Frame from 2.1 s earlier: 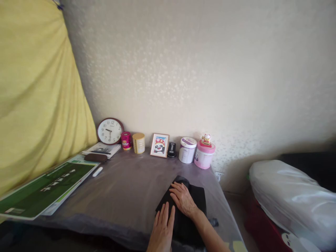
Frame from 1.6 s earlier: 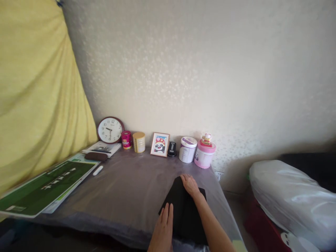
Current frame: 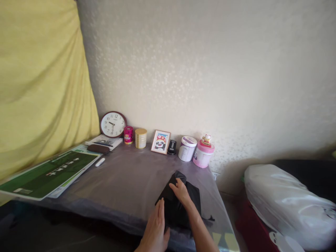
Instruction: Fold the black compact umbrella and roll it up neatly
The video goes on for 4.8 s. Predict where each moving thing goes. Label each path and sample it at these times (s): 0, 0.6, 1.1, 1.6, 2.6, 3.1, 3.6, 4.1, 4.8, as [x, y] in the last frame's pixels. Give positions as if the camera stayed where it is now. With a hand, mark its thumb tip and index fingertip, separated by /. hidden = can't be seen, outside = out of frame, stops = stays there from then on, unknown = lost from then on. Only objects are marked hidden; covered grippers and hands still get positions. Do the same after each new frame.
left hand: [163, 230]/[163, 200] [164, 233]/[169, 200] [162, 235]/[168, 199] [163, 232]/[168, 199] [163, 233]/[167, 199] [164, 230]/[167, 202] [168, 222]/[169, 203] [168, 227]/[171, 199] [166, 226]/[169, 199]
right hand: [171, 184]/[173, 179] [167, 189]/[163, 192] [172, 179]/[168, 182] [193, 176]/[191, 176] [183, 177]/[182, 180] [174, 179]/[174, 176] [170, 181]/[168, 184] [169, 190]/[165, 191] [176, 177]/[173, 175]

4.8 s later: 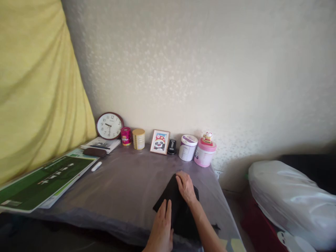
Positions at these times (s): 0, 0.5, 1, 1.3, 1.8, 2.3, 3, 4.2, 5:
left hand: [167, 234]/[169, 203] [164, 236]/[167, 201] [163, 231]/[166, 199] [163, 232]/[166, 199] [165, 237]/[168, 201] [165, 238]/[168, 201] [165, 232]/[164, 211] [161, 239]/[168, 202] [160, 215]/[162, 203]
right hand: [177, 179]/[174, 177] [184, 182]/[182, 177] [204, 196]/[200, 194] [197, 191]/[196, 195] [197, 189]/[195, 196] [180, 176]/[180, 176] [168, 181]/[168, 180] [177, 184]/[173, 179] [205, 194]/[201, 192]

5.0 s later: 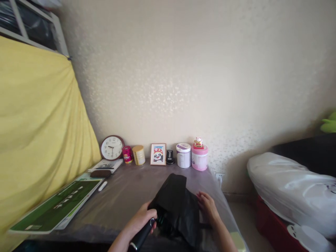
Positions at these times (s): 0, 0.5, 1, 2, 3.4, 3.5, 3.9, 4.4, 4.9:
black compact umbrella: [175, 206] [172, 203] [178, 206] [182, 209] [178, 210] [178, 211] [178, 209] [180, 211] [177, 210]
left hand: [157, 214]/[160, 205] [159, 215]/[158, 216] [169, 230]/[162, 202] [168, 237]/[166, 207] [170, 249]/[173, 210] [170, 248]/[173, 209] [167, 245]/[172, 209] [167, 244]/[171, 208] [168, 247]/[171, 209]

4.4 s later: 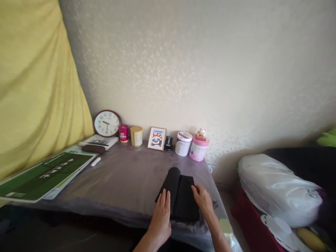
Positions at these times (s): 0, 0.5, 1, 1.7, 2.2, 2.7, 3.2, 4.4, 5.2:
left hand: [163, 224]/[169, 193] [163, 227]/[168, 194] [163, 223]/[166, 196] [170, 213]/[172, 194] [166, 214]/[169, 193] [169, 213]/[169, 193] [162, 221]/[167, 192] [161, 220]/[159, 191] [164, 216]/[168, 193]
right hand: [193, 186]/[192, 188] [180, 174]/[178, 175] [170, 175]/[169, 173] [164, 181]/[160, 182] [167, 182]/[162, 185] [186, 171]/[185, 169] [190, 184]/[189, 186] [166, 176]/[166, 175] [166, 187]/[161, 187]

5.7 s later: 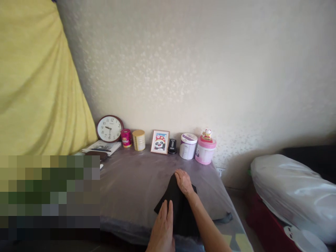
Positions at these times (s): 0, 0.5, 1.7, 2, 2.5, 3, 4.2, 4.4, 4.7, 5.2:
left hand: [167, 244]/[170, 204] [163, 234]/[169, 199] [166, 220]/[165, 202] [170, 227]/[164, 199] [168, 233]/[165, 201] [168, 235]/[165, 203] [168, 228]/[175, 208] [169, 234]/[174, 208] [167, 238]/[168, 203] [166, 237]/[168, 203]
right hand: [176, 175]/[173, 174] [192, 190]/[188, 187] [177, 207]/[176, 206] [186, 209]/[181, 206] [194, 191]/[195, 195] [180, 181]/[181, 184] [165, 193]/[163, 197] [169, 183]/[166, 188] [181, 174]/[178, 172] [197, 194]/[197, 195]

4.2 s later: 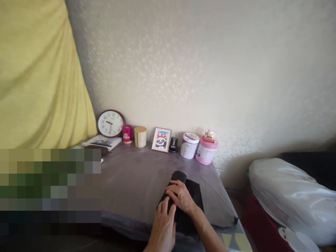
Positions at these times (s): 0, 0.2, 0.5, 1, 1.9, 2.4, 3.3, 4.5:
left hand: [170, 225]/[176, 206] [170, 231]/[175, 205] [168, 234]/[169, 200] [167, 234]/[170, 200] [166, 234]/[168, 204] [171, 223]/[172, 207] [171, 223]/[170, 199] [167, 232]/[168, 199]
right hand: [167, 191]/[165, 195] [171, 180]/[167, 185] [182, 172]/[179, 170] [198, 192]/[197, 194] [172, 181]/[173, 178] [167, 186]/[164, 189] [177, 173]/[174, 171] [173, 182]/[174, 178]

